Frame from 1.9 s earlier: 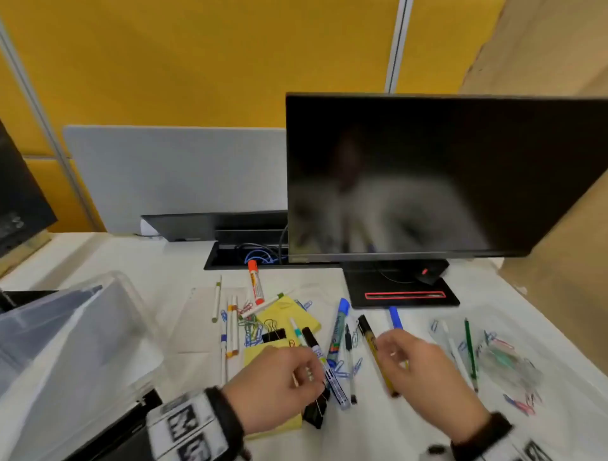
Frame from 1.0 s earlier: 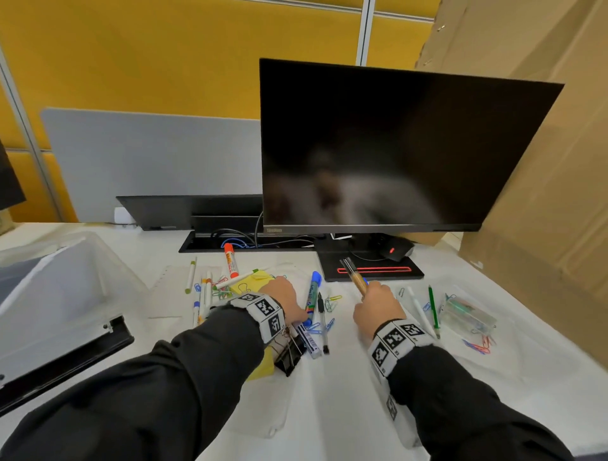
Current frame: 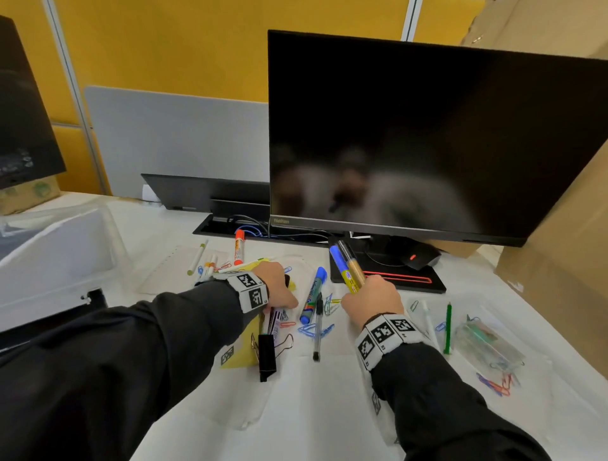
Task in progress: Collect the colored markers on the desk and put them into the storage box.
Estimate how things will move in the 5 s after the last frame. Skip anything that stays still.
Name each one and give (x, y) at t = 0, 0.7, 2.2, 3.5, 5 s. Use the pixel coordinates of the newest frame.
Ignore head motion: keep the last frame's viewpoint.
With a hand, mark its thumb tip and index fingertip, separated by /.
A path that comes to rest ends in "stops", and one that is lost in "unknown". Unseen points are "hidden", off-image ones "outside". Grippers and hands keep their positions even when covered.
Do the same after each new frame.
gold marker with black cap: (354, 268) (357, 246) hidden hidden hidden
yellow marker with blue cap: (346, 273) (345, 253) (346, 253) (320, 236) hidden
whiteboard marker with black cap: (277, 309) hidden (331, 244) (300, 238) hidden
green marker with blue cap: (313, 296) (315, 290) (333, 295) hidden hidden
white marker with red cap: (239, 247) (239, 247) (252, 249) (285, 241) hidden
left hand: (295, 301)/(280, 292) (324, 303)/(304, 297) (247, 250)/(238, 244) (293, 300)/(300, 297) unknown
right hand: (350, 294)/(359, 297) (343, 264)/(352, 267) (329, 263)/(335, 271) (266, 241)/(267, 250) unknown

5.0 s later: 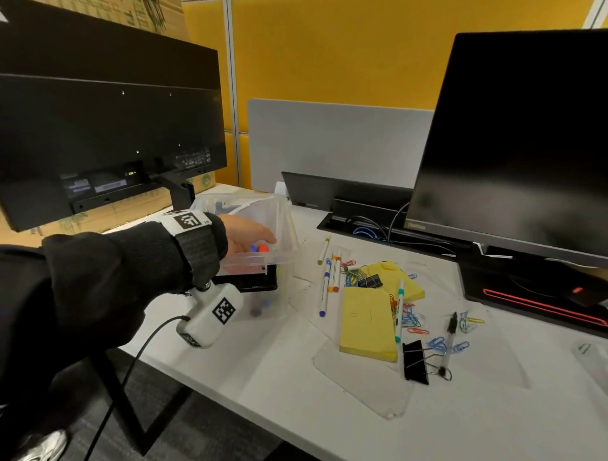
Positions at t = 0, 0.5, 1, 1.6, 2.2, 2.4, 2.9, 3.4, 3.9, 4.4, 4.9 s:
thin white marker with teal band: (399, 311) (399, 311) (423, 305) (454, 298) (453, 274) (453, 266) (472, 337) (501, 287) (518, 283) (523, 285) (523, 285)
black ballpoint pen: (448, 344) (448, 344) (448, 344) (448, 344) (463, 289) (470, 271) (495, 350) hidden hidden hidden hidden
white pen: outside outside outside outside outside (529, 293) (517, 280) (501, 259) (514, 247) (528, 245) (544, 246)
green pencil: outside outside outside outside (593, 311) (508, 281) (510, 285) (506, 284) (526, 277) (531, 279) (534, 278)
thin white marker with orange band: (337, 271) (337, 271) (337, 271) (337, 271) (337, 271) (337, 271) (337, 271) (401, 267) (496, 261) (481, 335) (484, 347)

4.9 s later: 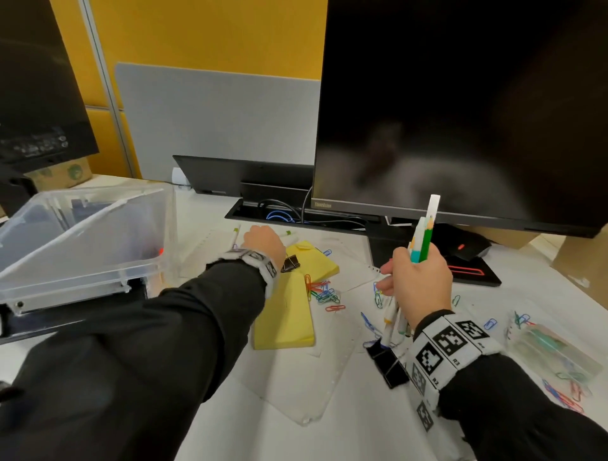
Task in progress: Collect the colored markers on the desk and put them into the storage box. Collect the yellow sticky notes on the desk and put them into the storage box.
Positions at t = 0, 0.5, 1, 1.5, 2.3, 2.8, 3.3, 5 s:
thin white marker with teal band: (416, 255) (413, 256) (412, 256) (402, 257) (392, 246) (403, 258) hidden hidden
white pen: (431, 213) (429, 212) (432, 209) (406, 206) hidden hidden hidden hidden
green pencil: (426, 245) (423, 247) (423, 245) (412, 243) (412, 224) (426, 227) hidden hidden
thin white marker with orange band: (389, 320) (392, 317) (395, 314) (391, 248) (382, 243) (394, 252) hidden hidden
thin white marker with green band: (283, 234) (260, 219) (257, 224) (319, 210) (392, 197) (372, 212) hidden hidden
thin white marker with olive band: (235, 238) (258, 232) (289, 225) (331, 215) (368, 241) (362, 248) hidden hidden
left hand: (271, 243)/(263, 239) (250, 237)/(242, 243) (242, 240)/(232, 243) (327, 266)/(325, 253) (368, 333)/(397, 302) (379, 336)/(391, 307) unknown
right hand: (400, 244)/(396, 247) (396, 235)/(400, 242) (388, 234)/(397, 240) (343, 245)/(367, 250) (330, 236)/(342, 236) (323, 246)/(330, 249) unknown

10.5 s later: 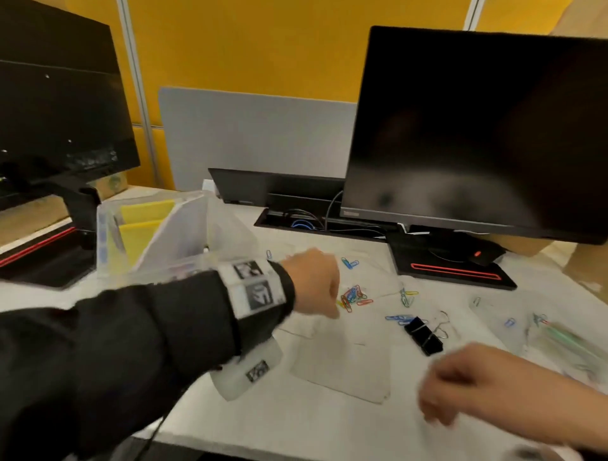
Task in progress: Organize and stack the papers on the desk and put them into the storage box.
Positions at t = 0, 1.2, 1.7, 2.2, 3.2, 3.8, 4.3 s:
small black binder clip: (303, 282) (303, 282) (336, 288) (345, 298) (309, 331) stops
white perforated paper sheet: (299, 325) (283, 340) (295, 292) (323, 221) (365, 259) (354, 237) (358, 251)
white perforated paper sheet: (344, 361) (361, 362) (374, 302) (396, 250) (429, 219) (377, 223) (381, 237)

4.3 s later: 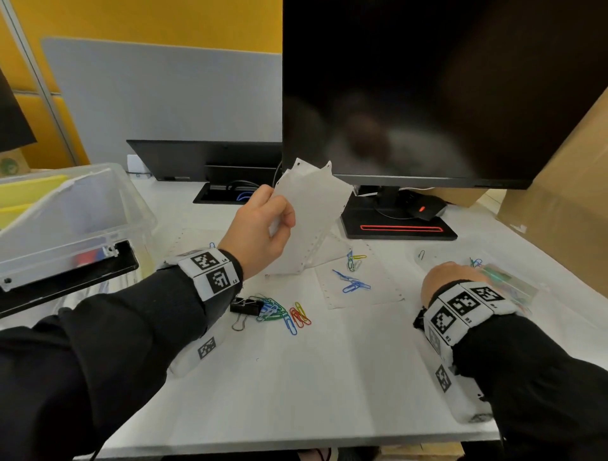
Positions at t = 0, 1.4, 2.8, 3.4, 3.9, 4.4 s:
white perforated paper sheet: (306, 219) (316, 233) (358, 210) (358, 212) (358, 199) (255, 170)
white perforated paper sheet: (321, 200) (321, 239) (360, 201) (360, 203) (362, 190) (261, 164)
white perforated paper sheet: (195, 241) (195, 241) (237, 267) (249, 258) (284, 185) (248, 175)
white perforated paper sheet: (359, 280) (359, 280) (359, 280) (359, 280) (359, 280) (325, 277)
left hand: (288, 223)/(288, 220) (319, 237)/(312, 228) (234, 254)/(201, 247) (227, 238)/(216, 235) (256, 168)/(232, 138) (234, 184)/(226, 176)
right hand: (437, 283)/(445, 287) (323, 219)/(316, 192) (377, 218)/(397, 180) (377, 220)/(402, 175) (361, 215)/(381, 177) (336, 255)/(345, 243)

